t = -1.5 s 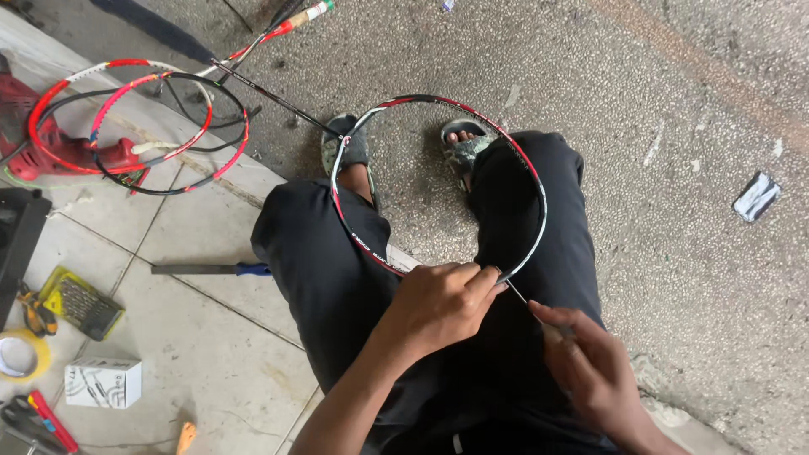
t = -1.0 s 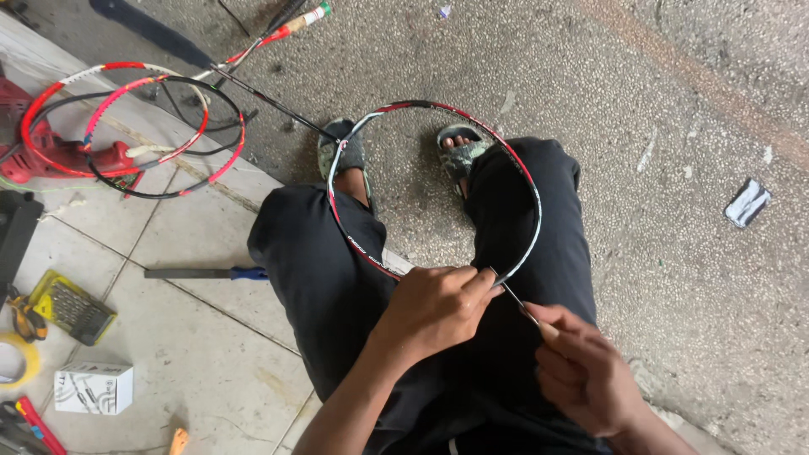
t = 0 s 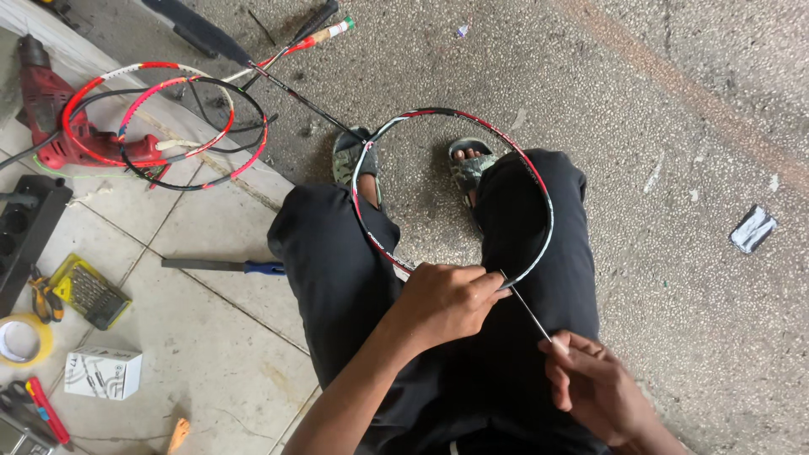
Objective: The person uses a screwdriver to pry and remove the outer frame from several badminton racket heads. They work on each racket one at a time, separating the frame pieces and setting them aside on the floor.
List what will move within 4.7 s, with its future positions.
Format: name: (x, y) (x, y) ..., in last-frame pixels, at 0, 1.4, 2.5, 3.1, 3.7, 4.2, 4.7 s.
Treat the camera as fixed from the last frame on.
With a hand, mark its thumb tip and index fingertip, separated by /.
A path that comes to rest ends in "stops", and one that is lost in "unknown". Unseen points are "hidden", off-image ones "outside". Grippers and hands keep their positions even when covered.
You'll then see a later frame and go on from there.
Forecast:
black, white and red badminton racket: (367, 144) (366, 131) (423, 127) (481, 128) (428, 122) (260, 141) (220, 171)
thin metal screwdriver: (537, 322) (531, 325) (803, 204) (717, 221) (583, 291) (317, 392) (273, 329)
left hand: (504, 290)/(485, 293) (499, 288)/(481, 289) (548, 295)/(531, 274) (551, 326)/(554, 276) (497, 341)/(516, 321) (128, 366)/(155, 325) (92, 323)/(109, 313)
right hand: (553, 348)/(555, 360) (550, 358)/(534, 367) (677, 257)/(663, 244) (612, 289)/(637, 286) (496, 334)/(503, 303) (340, 392)/(353, 388) (284, 325)/(287, 322)

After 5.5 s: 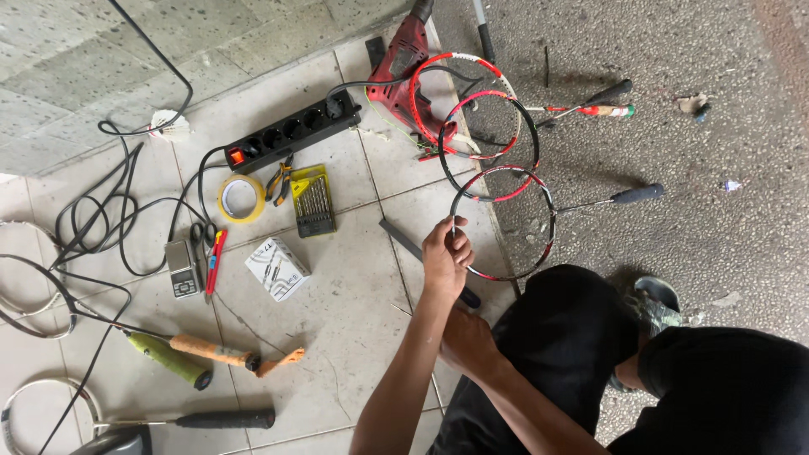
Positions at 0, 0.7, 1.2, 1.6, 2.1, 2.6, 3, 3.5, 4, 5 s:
pink and black badminton racket: (536, 125) (536, 109) (571, 39) outside outside outside outside outside outside outside
thin metal screwdriver: (407, 312) (428, 326) (592, 373) outside outside outside outside outside outside outside
left hand: (451, 219)/(465, 224) (454, 137)/(448, 138) (509, 63)/(522, 31) (626, 311)/(650, 276) outside outside outside outside outside outside
right hand: (440, 331)/(444, 333) (434, 335)/(440, 332) (493, 326)/(489, 331) outside/(778, 381) outside outside outside outside outside outside

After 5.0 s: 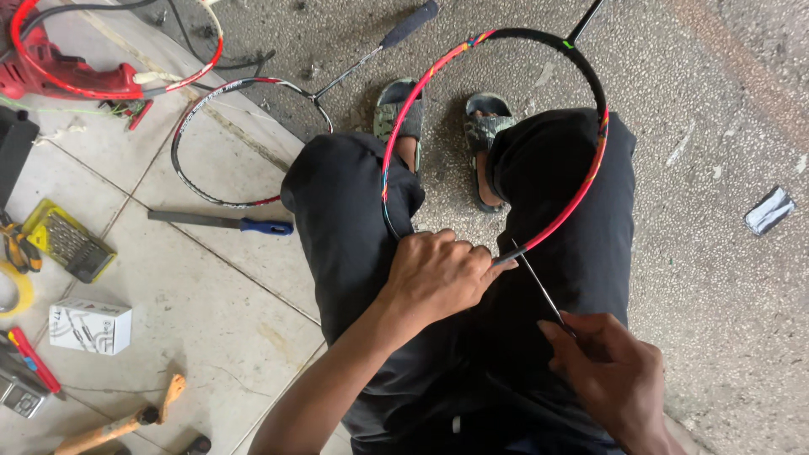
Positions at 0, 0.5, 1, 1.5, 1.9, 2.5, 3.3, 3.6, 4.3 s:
pink and black badminton racket: (568, 44) (575, 46) (564, 62) (577, 70) (570, 51) (558, 37) (560, 24) (562, 28) (561, 19)
thin metal screwdriver: (546, 296) (547, 294) (587, 298) (554, 283) (541, 286) (521, 272) (536, 282) (539, 279) (540, 289)
left hand: (513, 264)/(466, 273) (518, 263)/(472, 271) (524, 241)/(469, 259) (529, 242)/(470, 259) (522, 256)/(471, 270) (511, 263)/(467, 270) (510, 252)/(469, 263) (517, 253)/(473, 264) (514, 240)/(470, 256)
right hand: (548, 331)/(560, 322) (555, 331)/(551, 342) (609, 341)/(572, 340) (584, 330)/(572, 296) (570, 333)/(557, 298) (543, 315)/(532, 294) (535, 318)/(551, 311) (560, 315)/(543, 325) (561, 315)/(621, 373)

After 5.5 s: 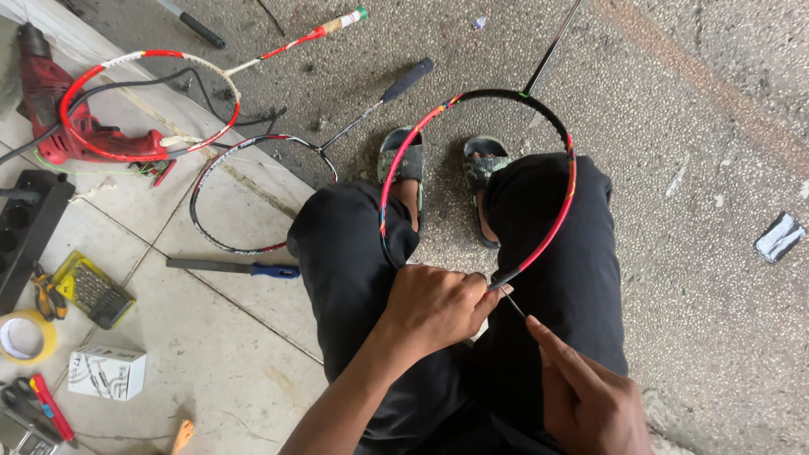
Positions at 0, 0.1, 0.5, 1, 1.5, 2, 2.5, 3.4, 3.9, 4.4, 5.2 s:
pink and black badminton racket: (525, 95) (523, 90) (524, 92) (492, 61) (556, 164) (607, 196) (602, 377) (560, 405) (539, 399) (531, 405) (531, 400)
thin metal screwdriver: (520, 312) (515, 311) (505, 306) (506, 366) (618, 242) (699, 248) (681, 224) (652, 187) (641, 184) (636, 192) (630, 190)
left hand: (505, 290)/(466, 300) (502, 290)/(465, 300) (495, 294)/(463, 301) (487, 259)/(460, 269) (496, 299)/(441, 307) (526, 368)/(433, 371) (325, 351)/(367, 342) (356, 212)/(420, 196) (351, 199)/(411, 197) (336, 211)/(417, 193) (350, 203)/(417, 208)
right hand: (548, 357)/(532, 323) (539, 352)/(524, 326) (522, 344)/(514, 325) (529, 381)/(513, 413) (592, 259)/(560, 259) (620, 302)/(591, 298) (654, 191)/(603, 186) (570, 219)/(565, 187) (597, 244)/(548, 200) (592, 259)/(568, 255) (589, 256)/(546, 238)

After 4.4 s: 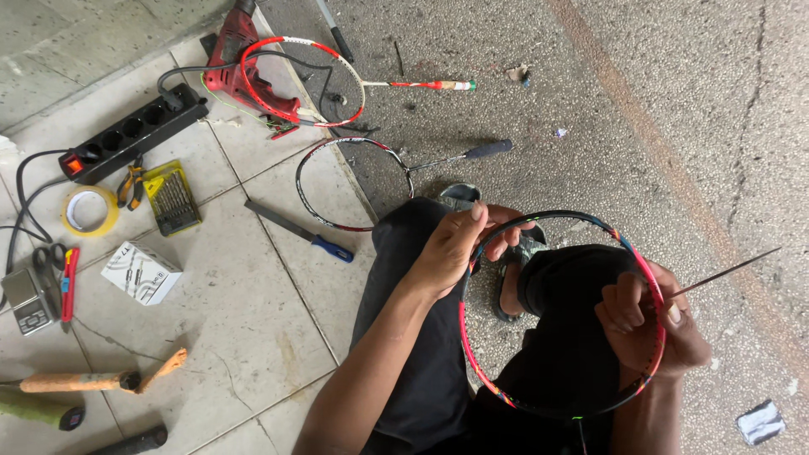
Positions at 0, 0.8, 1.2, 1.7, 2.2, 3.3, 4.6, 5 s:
thin metal screwdriver: (715, 276) (712, 272) (712, 271) (710, 271) (710, 272) (717, 277) (673, 285) (674, 284)
left hand: (481, 204)/(529, 221) (485, 205)/(521, 233) (482, 208)/(518, 222) (479, 206)/(522, 227) (479, 205)/(510, 225) (512, 197)/(524, 187) (574, 243)/(541, 222) (584, 250)/(543, 225)
right hand: (667, 313)/(637, 311) (664, 311)/(625, 290) (665, 311)/(627, 282) (661, 311)/(622, 281) (663, 312)/(622, 263) (648, 305)/(629, 307) (611, 298)/(594, 263) (609, 298)/(593, 264)

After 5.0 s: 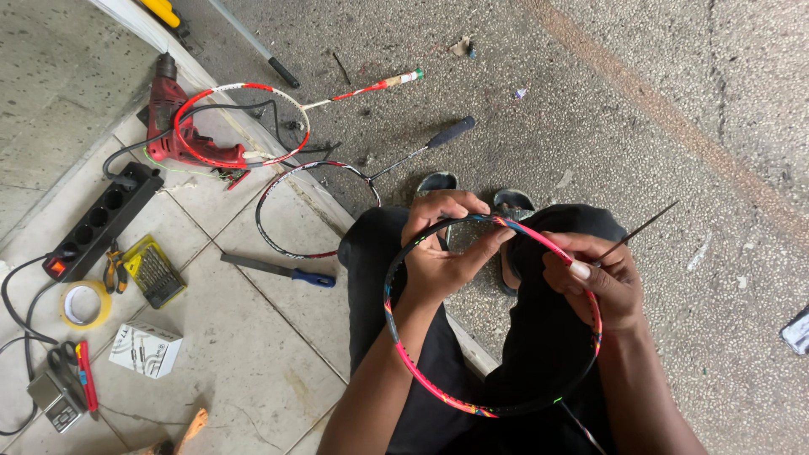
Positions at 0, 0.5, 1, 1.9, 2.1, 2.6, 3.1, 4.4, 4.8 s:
pink and black badminton racket: (557, 401) (574, 394) (571, 390) (567, 388) (567, 387) (575, 384) (612, 354) (649, 257) (600, 220)
thin metal screwdriver: (631, 235) (688, 227) (684, 233) (690, 265) (699, 293) (702, 292) hidden (475, 191) (591, 105)
left hand: (512, 233)/(464, 220) (434, 203)/(439, 195) (435, 214)/(442, 258) (431, 206)/(436, 262) (425, 208)/(434, 265) (418, 201)/(424, 271) (426, 218)/(444, 300) (468, 260)/(484, 246) (527, 311)/(479, 291)
right hand: (571, 266)/(549, 234) (617, 266)/(594, 229) (628, 265)/(604, 228) (644, 285)/(618, 241) (649, 309)/(628, 257) (651, 305)/(629, 257) (599, 204)/(590, 192) (488, 203)/(515, 218) (574, 135)/(569, 143)

